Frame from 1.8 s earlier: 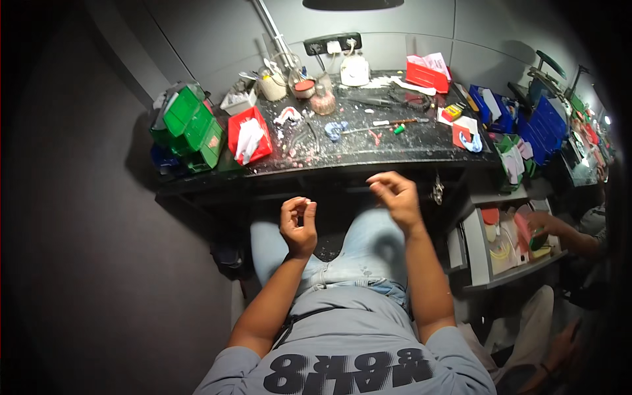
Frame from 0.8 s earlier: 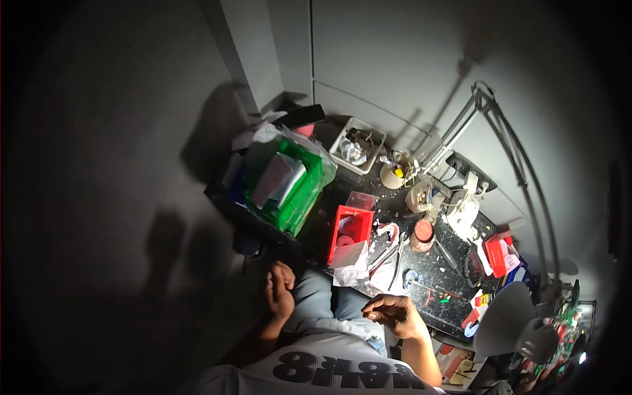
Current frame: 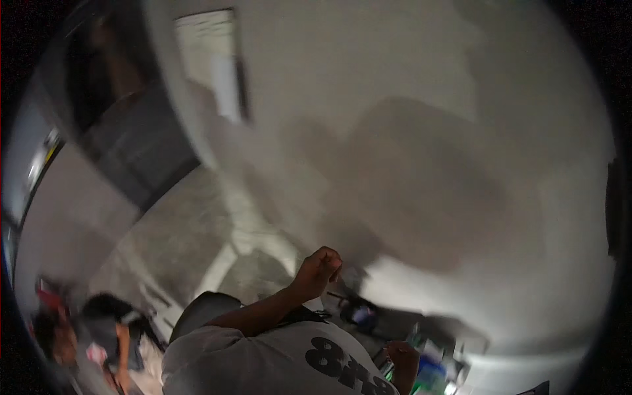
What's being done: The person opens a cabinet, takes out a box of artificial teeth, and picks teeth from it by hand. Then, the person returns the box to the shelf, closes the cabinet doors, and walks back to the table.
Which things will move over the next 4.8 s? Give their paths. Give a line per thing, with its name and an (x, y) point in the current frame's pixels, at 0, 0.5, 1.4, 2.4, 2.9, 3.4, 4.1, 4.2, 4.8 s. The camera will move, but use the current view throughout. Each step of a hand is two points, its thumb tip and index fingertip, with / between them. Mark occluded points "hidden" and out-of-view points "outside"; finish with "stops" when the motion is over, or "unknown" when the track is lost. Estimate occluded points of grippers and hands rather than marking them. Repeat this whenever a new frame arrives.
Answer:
left hand: (335, 257)/(336, 261) (177, 221)/(173, 221) (115, 262)/(113, 266) (59, 273)/(59, 276) (39, 310)/(39, 312) unknown
right hand: (387, 347)/(387, 344) (266, 194)/(265, 193) (117, 198)/(117, 198) (54, 249)/(55, 251) (47, 276)/(48, 277) (44, 334)/(46, 336) unknown

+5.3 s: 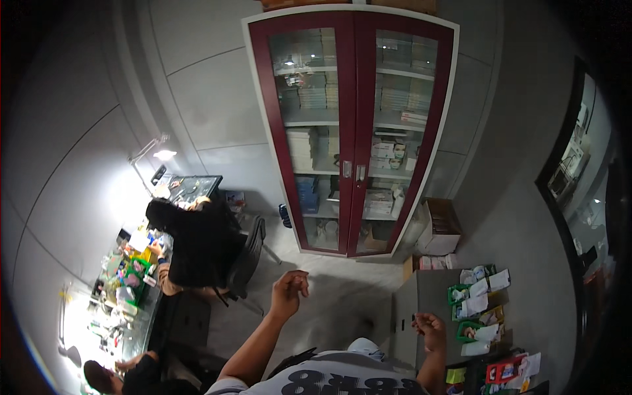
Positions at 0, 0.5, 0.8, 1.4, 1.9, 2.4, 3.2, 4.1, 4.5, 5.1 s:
maroon glass cabinet door (left leaf): (313, 143) (313, 143) (313, 143) (300, 122) (275, 121) (218, 145) stops
maroon glass cabinet door (right leaf): (397, 146) (397, 146) (391, 137) (405, 128) (461, 142) (409, 126) stops
left hand: (298, 275)/(304, 273) (315, 219)/(315, 215) (321, 209)/(323, 201) (344, 194)/(342, 184) (325, 248)/(318, 227) (273, 274)/(268, 264) (247, 295)/(241, 292) (359, 247)/(361, 243) (353, 250)/(355, 246) (347, 214)/(341, 203)
right hand: (417, 316)/(415, 314) (367, 211)/(369, 204) (346, 206)/(351, 195) (367, 229)/(369, 220) (415, 258)/(420, 256) (397, 281)/(397, 283) (351, 289)/(347, 290) (357, 266)/(354, 269) (355, 249)/(349, 253) (351, 214)/(353, 219)

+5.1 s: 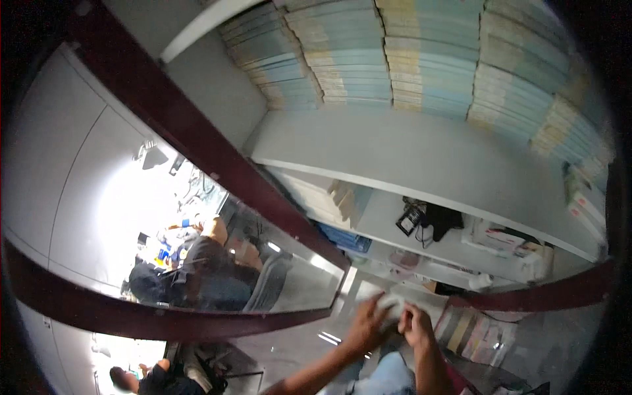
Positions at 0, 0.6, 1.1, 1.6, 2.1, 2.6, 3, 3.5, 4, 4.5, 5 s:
blue and white box of artificial teeth: hidden (347, 187) (344, 186) (366, 197) (413, 261) (469, 195) (439, 187) (451, 168) (445, 177) (453, 183) (481, 183)
left hand: (393, 320)/(392, 299) (318, 186)/(324, 171) (314, 182)/(317, 166) (318, 183)/(317, 172) (322, 189)/(322, 174) (345, 212)/(346, 189) (380, 218)/(367, 173) (388, 198)/(383, 162) (378, 198)/(383, 201) (397, 232)/(410, 233) (406, 188)/(406, 168)
right hand: (408, 299)/(406, 312) (365, 187)/(372, 175) (346, 174)/(359, 168) (384, 195)/(383, 206) (448, 293)/(449, 294) (518, 258)/(515, 257) (491, 237)/(482, 260) (511, 207)/(519, 235) (511, 188)/(518, 202) (462, 244)/(500, 202) (493, 252)/(525, 200)

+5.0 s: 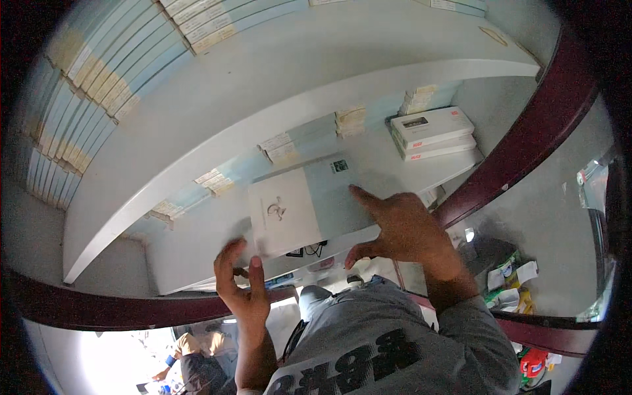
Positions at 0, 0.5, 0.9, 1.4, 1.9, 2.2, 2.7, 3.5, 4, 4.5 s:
blue and white box of artificial teeth: (311, 205) (313, 203) (312, 195) (305, 190) (302, 196) (302, 196) (302, 196) (302, 198) (297, 199) (294, 197)
left hand: (257, 259)/(246, 246) (275, 253)/(253, 230) (269, 245)/(252, 223) (232, 183)/(225, 174) (224, 173)/(228, 177) (225, 174)/(229, 181) (223, 174)/(229, 187) (226, 175)/(229, 185) (227, 173)/(230, 181) (230, 174)/(230, 179)
right hand: (349, 252)/(357, 188) (358, 236)/(374, 192) (352, 214)/(373, 188) (365, 192)/(372, 176) (360, 164)/(343, 162) (352, 155)/(347, 153) (345, 155)/(339, 147) (332, 163)/(328, 157) (308, 176)/(301, 173) (300, 188)/(295, 179)

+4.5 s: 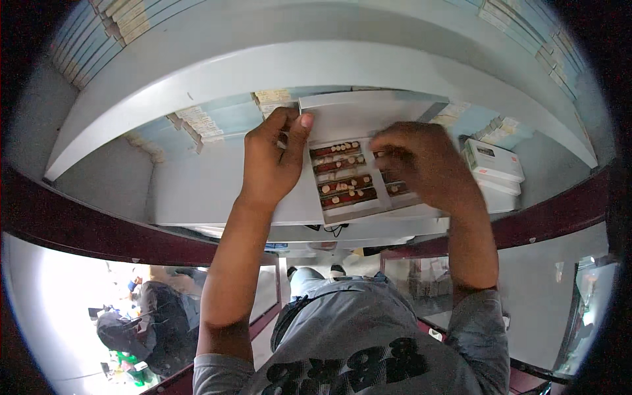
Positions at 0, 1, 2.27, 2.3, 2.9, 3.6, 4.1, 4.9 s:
blue and white box of artificial teeth: (371, 170) (376, 260) (257, 222) (258, 220) hidden hidden hidden hidden
left hand: (315, 116)/(304, 122) (322, 285)/(325, 277) (258, 239)/(229, 221) (258, 238)/(229, 220) (269, 224)/(235, 212) (279, 219)/(238, 208) stops
right hand: (382, 164)/(379, 153) (419, 262)/(419, 250) (274, 193)/(277, 204) (273, 192)/(277, 203) (321, 300)/(325, 292) (338, 230)/(323, 172) (340, 230)/(321, 168) (339, 237)/(315, 168)

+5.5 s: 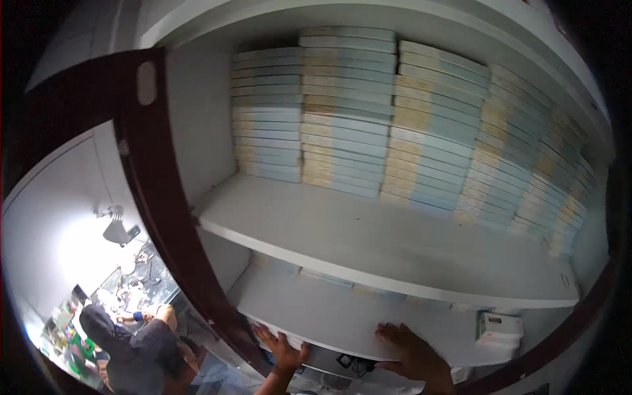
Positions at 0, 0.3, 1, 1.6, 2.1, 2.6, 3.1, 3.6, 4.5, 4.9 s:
left hand: (308, 340)/(280, 325) (303, 339)/(276, 322) (318, 358)/(285, 311) (399, 302)/(399, 279) (374, 309)/(356, 298) (381, 331)/(346, 305) (362, 317)/(322, 275) (375, 324)/(337, 293) (367, 325)/(326, 295) (364, 322)/(323, 289)
right hand: (378, 365)/(382, 331) (424, 369)/(440, 339) (421, 367)/(435, 345) (420, 365)/(432, 342) (418, 366)/(431, 345) (420, 365)/(432, 346) (418, 366)/(431, 345) (420, 367)/(432, 346) (421, 369)/(431, 346) (423, 367)/(436, 341)

